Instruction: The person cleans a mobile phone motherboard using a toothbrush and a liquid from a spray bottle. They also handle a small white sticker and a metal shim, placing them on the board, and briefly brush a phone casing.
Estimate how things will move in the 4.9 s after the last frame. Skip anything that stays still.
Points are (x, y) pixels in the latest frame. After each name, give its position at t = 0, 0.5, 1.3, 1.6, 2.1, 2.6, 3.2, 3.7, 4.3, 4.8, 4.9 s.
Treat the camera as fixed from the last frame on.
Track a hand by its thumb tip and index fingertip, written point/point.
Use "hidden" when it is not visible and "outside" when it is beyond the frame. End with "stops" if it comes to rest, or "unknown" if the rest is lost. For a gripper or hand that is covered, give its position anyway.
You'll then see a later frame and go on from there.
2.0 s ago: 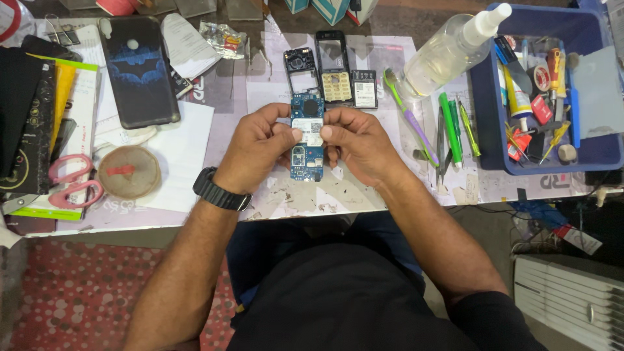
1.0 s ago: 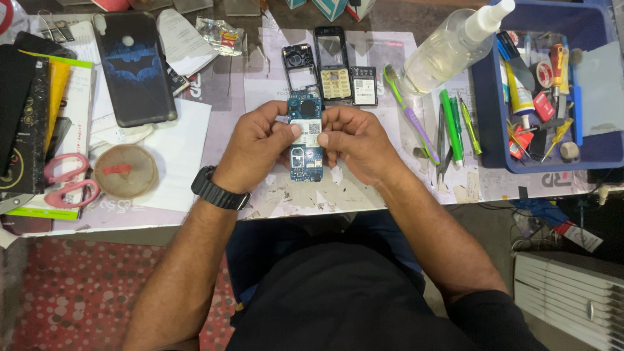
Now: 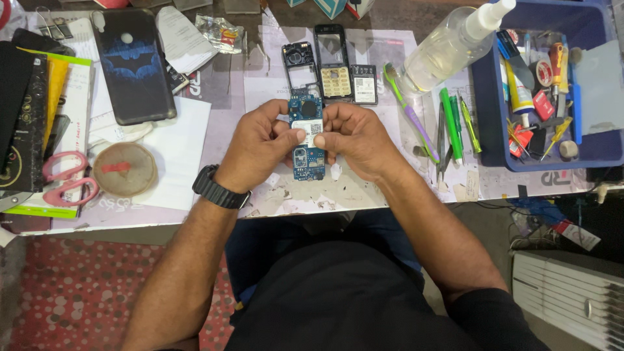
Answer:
blue phone motherboard: (307, 137) (309, 138) (308, 137) (309, 138) (310, 141) (308, 143) (314, 138) (315, 138) (323, 141) stops
left hand: (303, 131)/(305, 114) (305, 135)/(306, 116) (304, 132)/(306, 129) (305, 134)/(306, 132) (308, 134)/(308, 131) (307, 135)/(307, 134) (307, 137)/(306, 129) (310, 143)/(308, 129) (310, 140)/(318, 129) (315, 143)/(321, 130) (313, 138)/(321, 127)
right hand: (318, 139)/(318, 127) (320, 134)/(319, 125) (320, 133)/(325, 128) (320, 134)/(328, 132) (322, 137)/(329, 135) (320, 140)/(329, 140) (327, 136)/(332, 137) (328, 135)/(330, 134) (334, 122)/(326, 122) (333, 124)/(324, 125) (336, 123)/(329, 121)

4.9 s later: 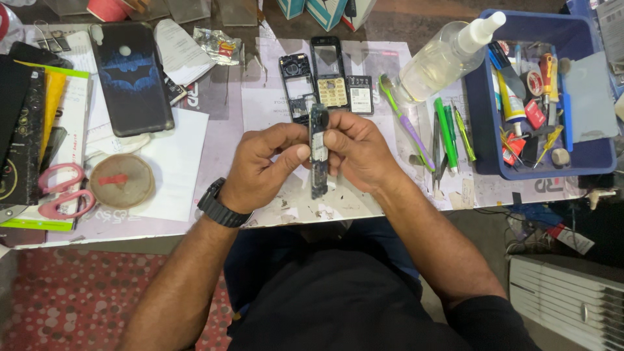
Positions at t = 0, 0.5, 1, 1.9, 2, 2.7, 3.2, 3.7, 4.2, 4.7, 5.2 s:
blue phone motherboard: (319, 150) (316, 138) (315, 137) (308, 149) (305, 147) (307, 144) (306, 140) (305, 140) (305, 141) (306, 150) (303, 153)
left hand: (308, 149)/(315, 139) (307, 144)/(305, 138) (305, 142)/(302, 140) (304, 140)/(300, 135) (301, 135)/(296, 134) (303, 136)/(301, 137) (301, 135)/(298, 132) (302, 142)/(300, 136) (302, 142)/(299, 135) (302, 141)/(299, 142) (303, 144)/(298, 148)
right hand: (330, 134)/(324, 132) (333, 129)/(334, 131) (331, 132)/(330, 131) (317, 145)/(325, 150) (317, 144)/(321, 148) (316, 147)/(318, 142) (308, 151)/(312, 139) (307, 154)/(306, 136) (310, 149)/(311, 139) (314, 145)/(313, 150) (310, 147)/(312, 149)

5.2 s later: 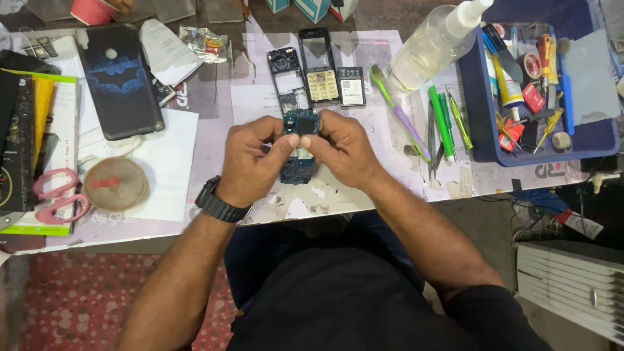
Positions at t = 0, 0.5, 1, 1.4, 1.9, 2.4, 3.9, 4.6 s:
blue phone motherboard: (298, 146) (295, 145) (302, 135) stops
left hand: (298, 137)/(293, 142) (292, 132)/(288, 139) (297, 136)/(296, 125) (297, 131)/(295, 126) (298, 135)/(297, 130) (298, 129)/(294, 136) (299, 136)/(298, 123) (294, 133)/(294, 120)
right hand: (305, 140)/(308, 142) (302, 154)/(302, 140) (308, 147)/(309, 129) (304, 143)/(310, 134) (310, 140)/(309, 130) (310, 127)/(315, 136) (308, 145)/(310, 127) (305, 146)/(321, 143)

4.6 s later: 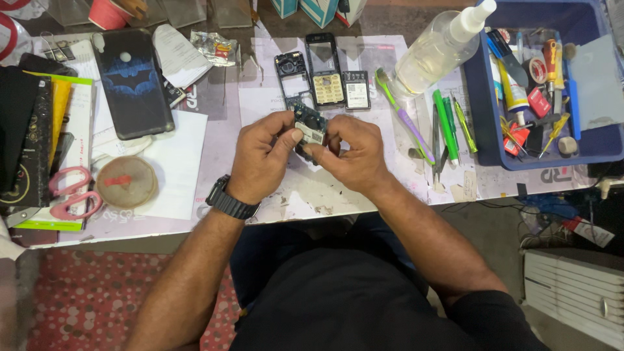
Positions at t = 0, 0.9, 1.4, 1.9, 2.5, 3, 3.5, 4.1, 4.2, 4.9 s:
blue phone motherboard: (310, 134) (315, 144) (314, 145) (316, 144) (317, 144) (305, 140) (305, 142) (306, 139) (306, 141) (304, 151)
left hand: (299, 133)/(299, 121) (301, 140)/(305, 140) (303, 141)/(306, 142) (303, 142)/(307, 141) (303, 141)/(308, 140) (300, 135)/(296, 140) (297, 136)/(305, 133) (299, 136)/(300, 128) (298, 136)/(298, 115) (292, 133)/(293, 109)
right hand: (309, 146)/(325, 143) (322, 135)/(306, 133) (322, 136)/(304, 133) (324, 136)/(316, 138) (324, 137)/(318, 140) (312, 156)/(309, 133) (305, 160)/(311, 132) (316, 144)/(312, 134) (317, 138)/(312, 134) (313, 150)/(316, 149)

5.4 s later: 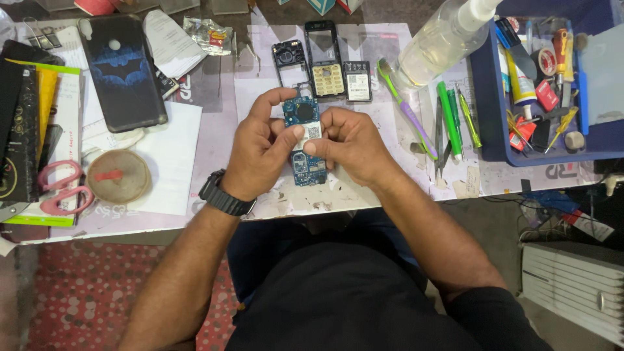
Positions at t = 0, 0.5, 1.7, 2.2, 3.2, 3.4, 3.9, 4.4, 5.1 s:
blue phone motherboard: (305, 140) (308, 142) (261, 108) (266, 122) (286, 120) (286, 122) (288, 116) stops
small metal shim: (417, 147) (417, 147) (417, 147) (417, 147) hidden hidden hidden hidden (310, 137)
left hand: (300, 129)/(292, 93) (301, 136)/(291, 85) (248, 86)/(272, 82) (260, 107)/(275, 101) (284, 131)/(295, 100) stops
right hand: (309, 144)/(313, 137) (312, 133)/(316, 138) (365, 167)/(370, 160) (437, 165)/(432, 156) (422, 156)/(411, 144) (426, 163)/(416, 151) (419, 174)/(413, 154) (348, 161)/(359, 157) (320, 145)/(320, 135)

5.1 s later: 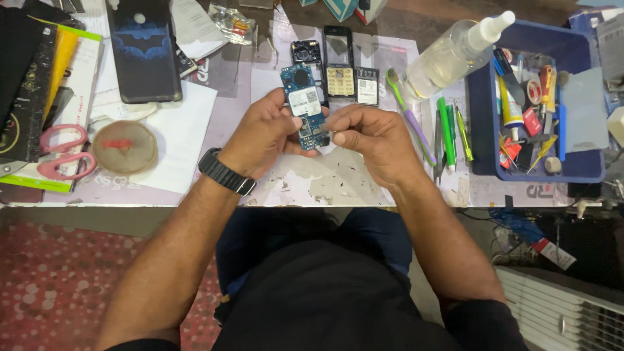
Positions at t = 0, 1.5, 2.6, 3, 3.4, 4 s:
blue phone motherboard: (305, 106) (315, 107) (314, 108) (316, 108) (321, 106) (324, 112)
small metal shim: (327, 131) (313, 130) hidden hidden hidden hidden
left hand: (300, 121)/(312, 95) (303, 139)/(321, 94) (309, 131)/(318, 106) (310, 128)/(318, 110) (308, 122)/(316, 110) (312, 127)/(316, 119)
right hand: (337, 139)/(337, 129) (319, 134)/(320, 121) (317, 130)/(325, 102) (317, 130)/(320, 108) (320, 127)/(326, 112) (321, 127)/(326, 117)

